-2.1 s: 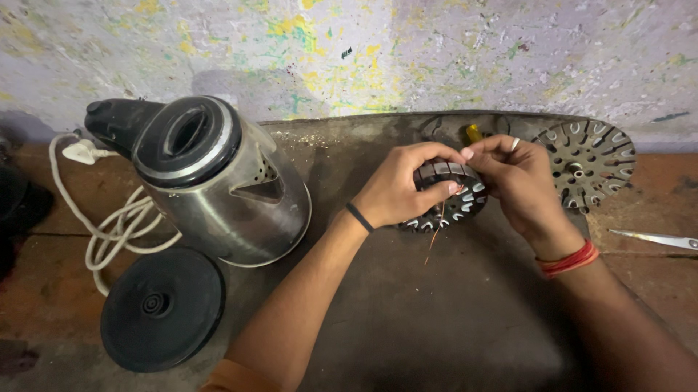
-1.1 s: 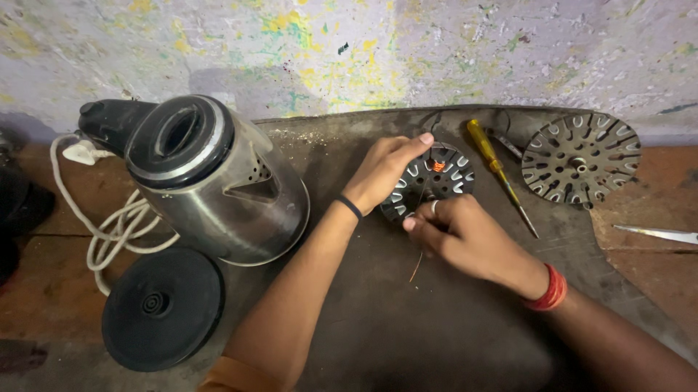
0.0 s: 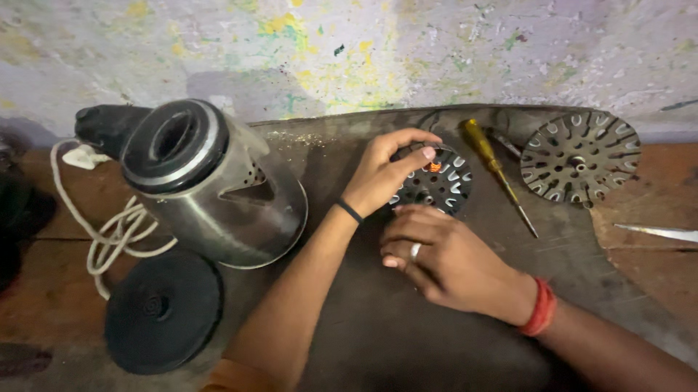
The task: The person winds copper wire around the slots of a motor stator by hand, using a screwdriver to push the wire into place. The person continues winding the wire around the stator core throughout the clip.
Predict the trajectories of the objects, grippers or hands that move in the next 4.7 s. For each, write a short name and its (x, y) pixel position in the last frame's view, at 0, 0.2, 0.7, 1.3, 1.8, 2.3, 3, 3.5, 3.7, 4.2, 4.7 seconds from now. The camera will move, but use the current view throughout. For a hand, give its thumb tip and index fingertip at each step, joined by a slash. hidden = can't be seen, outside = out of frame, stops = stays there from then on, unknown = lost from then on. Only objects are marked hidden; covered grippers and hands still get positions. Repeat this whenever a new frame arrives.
dark slotted motor stator with copper winding: (430, 185) (427, 185) (425, 186) (421, 183) (421, 190) (422, 187) (433, 191) (443, 198) stops
thin copper wire: (423, 204) (421, 202) (415, 211) (412, 254) (410, 245) (420, 216) (463, 176) (462, 181) (461, 180) (467, 190) (471, 178)
left hand: (430, 153)/(436, 143) (429, 153)/(435, 143) (435, 165)/(437, 145) (435, 172)/(437, 145) (427, 157)/(439, 146) (430, 183)/(438, 150) (441, 194)/(450, 151) (449, 208)/(464, 149) (452, 205)/(475, 159) (455, 213)/(468, 177) (453, 213)/(468, 163)
right hand: (392, 266)/(391, 252) (391, 264)/(395, 257) (378, 297)/(389, 290) (436, 207)/(450, 211) (434, 197)/(422, 184) (420, 251)/(434, 254) (467, 158)/(477, 158) (471, 158)/(475, 155) (473, 158)/(477, 154) (470, 160)/(471, 153) (482, 156)/(490, 150)

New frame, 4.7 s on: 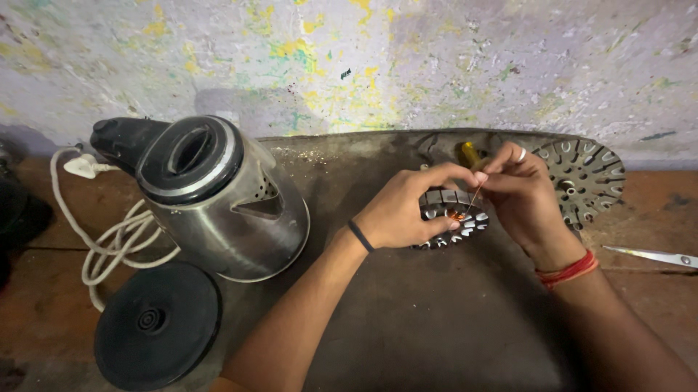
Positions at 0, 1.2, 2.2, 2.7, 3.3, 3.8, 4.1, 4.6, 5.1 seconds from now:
dark slotted motor stator with copper winding: (450, 218) (437, 207) (431, 207) (430, 206) (429, 207) (428, 207) (427, 208) (424, 207) (430, 207)
thin copper wire: (474, 196) (449, 194) (421, 221) (420, 225) (413, 241) (411, 241) (407, 248) (403, 261) (398, 265)
left hand: (458, 229)/(474, 182) (443, 206)/(443, 170) (429, 165)/(429, 185) (432, 168)/(440, 164) (443, 192)/(445, 172) (444, 190)/(441, 169) (440, 194)/(438, 172) (429, 173)/(440, 168) (437, 181)/(443, 169)
right hand: (485, 175)/(493, 170) (481, 166)/(472, 162) (402, 282)/(404, 283) (404, 312)/(411, 311) (395, 351)/(406, 344) (396, 346)/(403, 342) (394, 375)/(416, 356) (437, 221)/(421, 201) (401, 277)/(420, 278)

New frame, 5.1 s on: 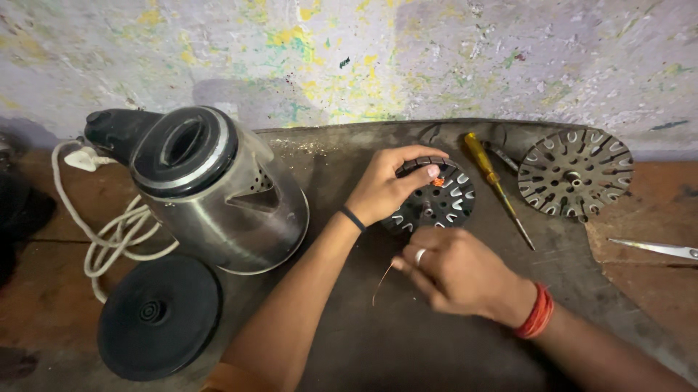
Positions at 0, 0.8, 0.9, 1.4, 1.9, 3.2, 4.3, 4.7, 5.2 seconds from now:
dark slotted motor stator with copper winding: (430, 198) (424, 195) (424, 196) (424, 199) (429, 200) (443, 203) (434, 197) stops
thin copper wire: (397, 257) (404, 241) (403, 242) (399, 243) (431, 219) (437, 215) (418, 219) stops
left hand: (437, 171)/(443, 159) (427, 169)/(443, 158) (425, 178)/(443, 158) (425, 179)/(446, 156) (444, 193)/(449, 159) (447, 191)/(459, 155) (433, 175)/(439, 149) (437, 183)/(440, 163) (432, 170)/(442, 158)
right hand: (400, 268)/(419, 270) (439, 213)/(418, 196) (445, 214)/(417, 196) (441, 227)/(451, 219) (457, 183)/(478, 197) (467, 161)/(472, 164) (456, 175)/(451, 153) (453, 186)/(451, 161) (459, 180)/(454, 161)

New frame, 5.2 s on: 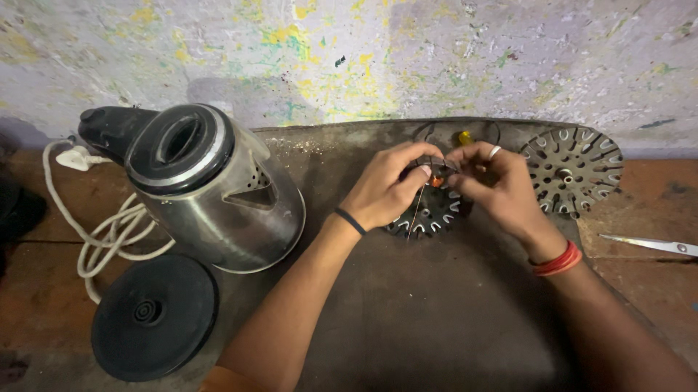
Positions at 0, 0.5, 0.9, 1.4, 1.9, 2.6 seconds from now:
thin copper wire: (413, 220) (411, 222) (409, 236) (406, 240) (416, 219) (419, 222)
left hand: (429, 170)/(439, 158) (431, 170)/(432, 142) (430, 171)/(423, 156) (425, 195)/(409, 197) (430, 172)/(414, 183) (432, 169)/(415, 186)

